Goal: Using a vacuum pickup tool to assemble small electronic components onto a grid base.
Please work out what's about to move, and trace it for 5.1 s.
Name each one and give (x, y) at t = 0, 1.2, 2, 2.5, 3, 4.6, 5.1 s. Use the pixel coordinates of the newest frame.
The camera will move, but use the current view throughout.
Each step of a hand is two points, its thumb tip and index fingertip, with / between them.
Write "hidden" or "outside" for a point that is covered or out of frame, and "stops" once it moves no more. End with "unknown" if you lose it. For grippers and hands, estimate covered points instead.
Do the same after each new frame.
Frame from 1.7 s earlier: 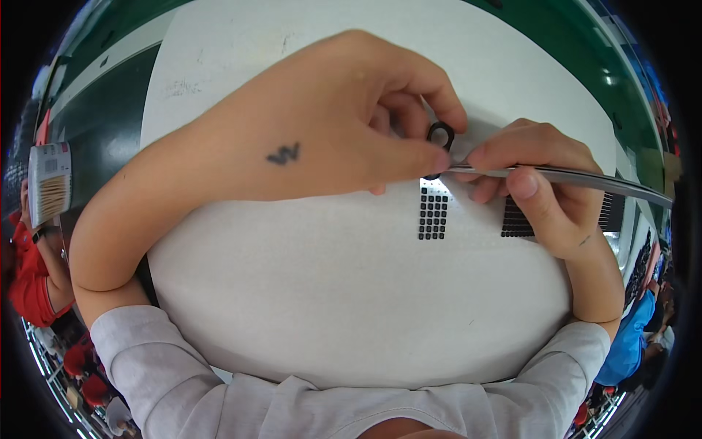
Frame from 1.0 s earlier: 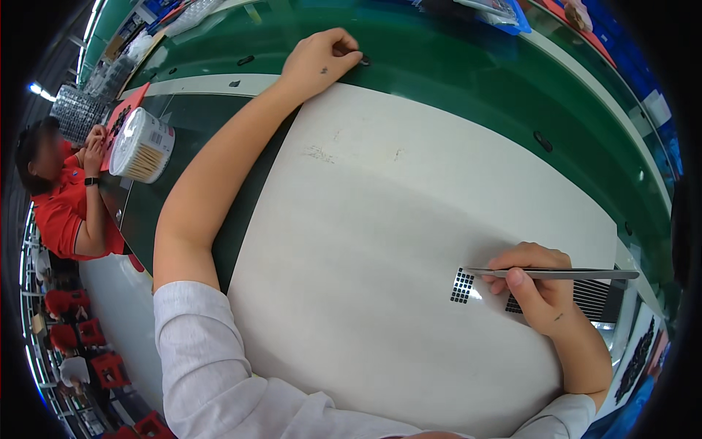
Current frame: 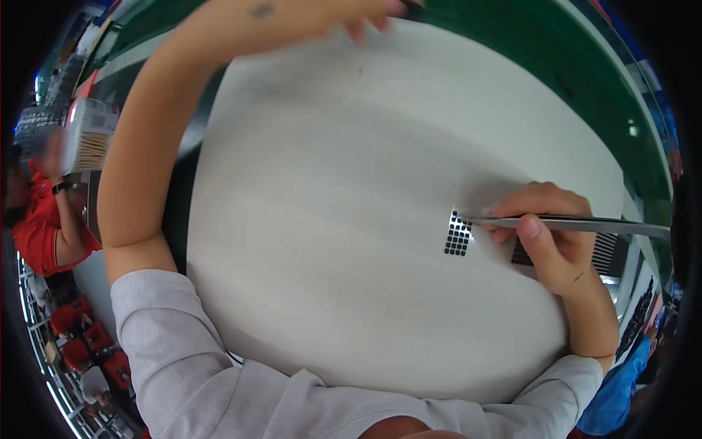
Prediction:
metal tweezers: (570, 224) (557, 242) (545, 264) (570, 232) (570, 223) (529, 162) (529, 152)
black oval plastic shell: (410, 9) (455, 180) (456, 187) (473, 180) outside hidden hidden
left hand: (418, 15)/(432, 27) (450, 167)/(451, 161) (449, 173)/(445, 172) (453, 192)/(474, 179) (364, 3)/outside (145, 45)/(144, 35) unknown
right hand: (511, 223)/(501, 211) (516, 230)/(504, 212) (501, 244)/(494, 223) (510, 216)/(491, 200) (517, 214)/(494, 205) (483, 199)/(473, 198) (496, 199)/(478, 205)

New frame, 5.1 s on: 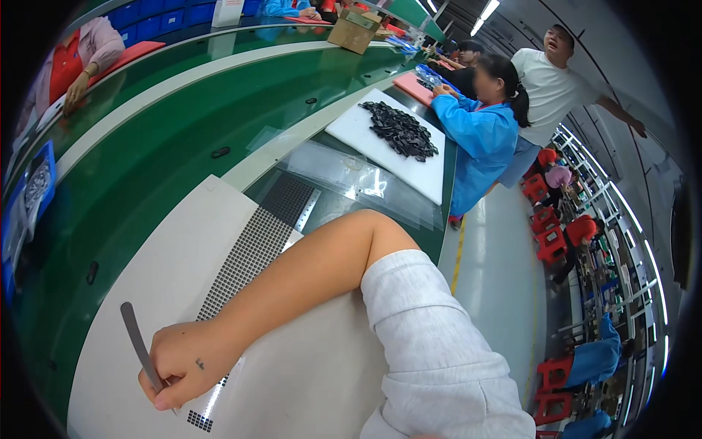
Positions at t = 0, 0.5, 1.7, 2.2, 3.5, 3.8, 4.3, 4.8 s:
metal tweezers: (144, 353) (186, 327) (168, 390) (184, 397) (186, 402) (187, 405) (200, 416) (165, 392)
right hand: (166, 405)/(178, 405) (179, 401)/(185, 399) (167, 402)/(167, 395) (183, 412)/(176, 405) (185, 418)/(178, 409) (187, 420)/(178, 408) (195, 429)/(183, 414) (173, 412)/(172, 404)

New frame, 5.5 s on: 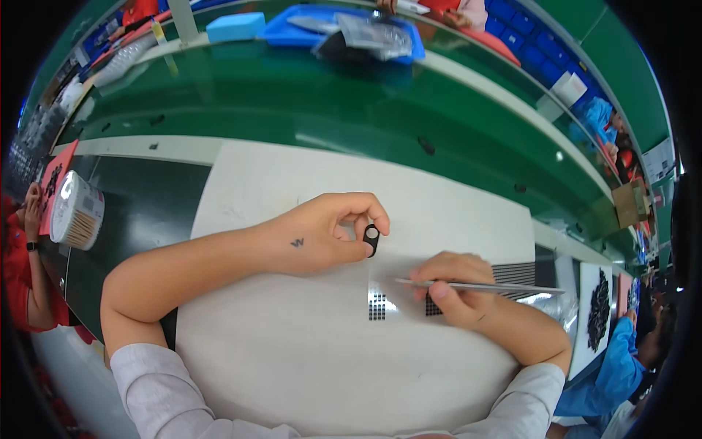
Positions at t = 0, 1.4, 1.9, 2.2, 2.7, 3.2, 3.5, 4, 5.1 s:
metal tweezers: (483, 286) (460, 273) (447, 260) (437, 276) (434, 276) (441, 285) (441, 292) (437, 278) (411, 251)
black oval plastic shell: (371, 240) (307, 121) stops
black oval plastic shell: (157, 120) (171, 113) (349, 254) (347, 268) (345, 268) (347, 272) (351, 271) (362, 274) hidden
left hand: (368, 254)/(381, 238) (178, 105)/(176, 106) (373, 261)/(365, 252) (372, 266)/(362, 263) (386, 256)/(374, 261) (366, 266)/(365, 267) (366, 266)/(365, 265) (374, 273)/(380, 260) unknown
right hand: (433, 287)/(419, 279) (411, 299)/(394, 301) (425, 270)/(404, 272) (406, 286)/(392, 282) (408, 285)/(395, 287) (414, 289)/(404, 280) (411, 294)/(400, 283) (412, 282)/(397, 277) (391, 276)/(380, 285)

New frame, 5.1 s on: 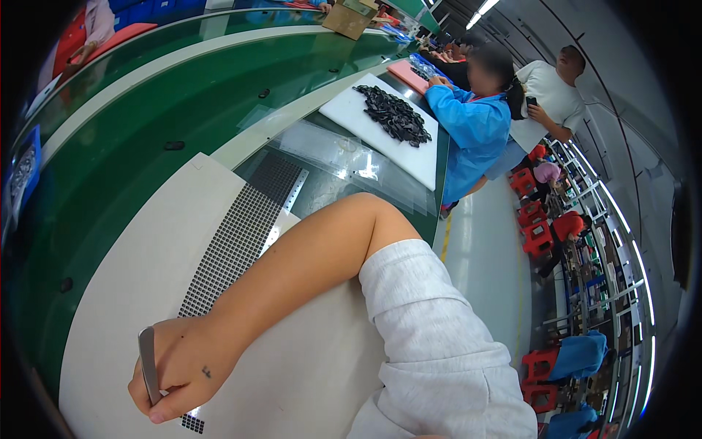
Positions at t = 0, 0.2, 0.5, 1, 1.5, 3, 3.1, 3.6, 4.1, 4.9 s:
metal tweezers: (150, 373) (182, 378) (182, 358) (176, 366) (166, 378) (183, 407) (186, 409) (190, 412) (171, 393) (211, 380)
black oval plastic shell: hidden hidden hidden hidden (198, 343) (203, 353) (203, 353) (199, 355) (204, 353) (43, 336)
right hand: (163, 418)/(177, 414) (177, 426)/(176, 422) (179, 390)/(174, 392) (167, 393)/(167, 390) (171, 400)/(178, 392) (190, 423)/(177, 408) (192, 424)/(178, 410) (193, 427)/(180, 415) (181, 415)/(176, 405) (196, 401)/(181, 398)

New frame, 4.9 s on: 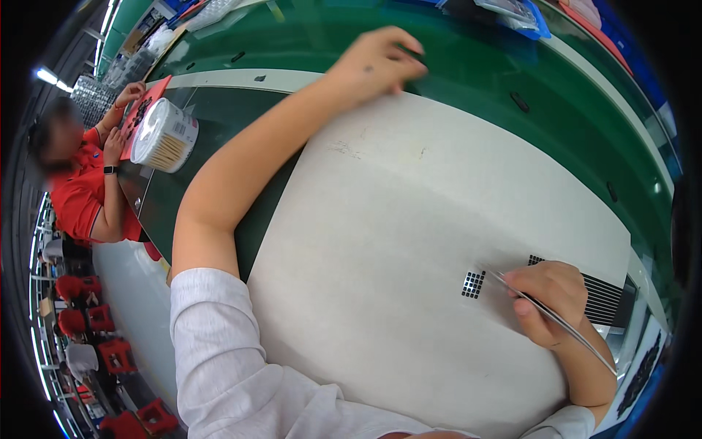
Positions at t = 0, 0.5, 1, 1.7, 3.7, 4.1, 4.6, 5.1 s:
metal tweezers: (557, 319) (552, 335) (543, 241) (559, 277) (546, 299) (547, 301) (550, 280) (555, 271)
black oval plastic shell: (410, 64) (364, 51) stops
black oval plastic shell: (238, 56) hidden hidden (493, 233) hidden (488, 240) (486, 245) (482, 250)
left hand: (418, 75)/(415, 63) (249, 51)/(241, 47) (333, 21)/(338, 18) (488, 230)/(504, 222) unknown
right hand: (519, 297)/(516, 278) (512, 307)/(509, 290) (519, 268)/(511, 277) (531, 283)/(513, 271) (515, 291)/(511, 267) (515, 294)/(511, 271) (522, 277)/(512, 262) (538, 265)/(520, 257)

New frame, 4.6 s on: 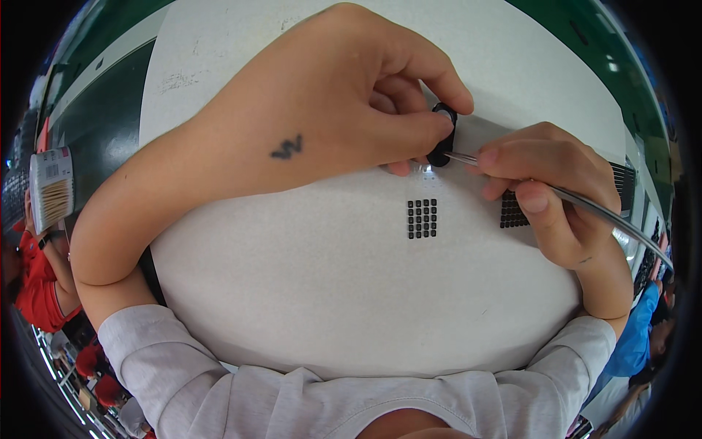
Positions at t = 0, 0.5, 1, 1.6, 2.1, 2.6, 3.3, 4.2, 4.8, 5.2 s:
metal tweezers: (573, 196) (578, 181) (583, 140) (572, 96) (582, 70) (576, 91) (554, 164) (525, 188) (487, 251) (510, 210)
black oval plastic shell: (441, 135) (436, 142) (458, 137) outside outside outside hidden hidden hidden hidden
black oval plastic shell: hidden hidden hidden (64, 79) hidden hidden (411, 207) (381, 248) (385, 240) (387, 235)
left hand: (436, 126)/(453, 111) (436, 133)/(452, 120) (429, 153)/(443, 126) outside (105, 31)/(99, 34) (123, 26)/(116, 29) (427, 142)/(429, 137) (435, 148)/(432, 144) unknown
right hand: (525, 194)/(497, 163) (550, 172)/(508, 153) (560, 120)/(525, 132) (535, 83)/(504, 101) (521, 47)/(490, 60) (515, 76)/(483, 91) (484, 163)/(450, 169) (479, 189)/(445, 173) (455, 265)/(436, 223) (544, 213)/(480, 187)

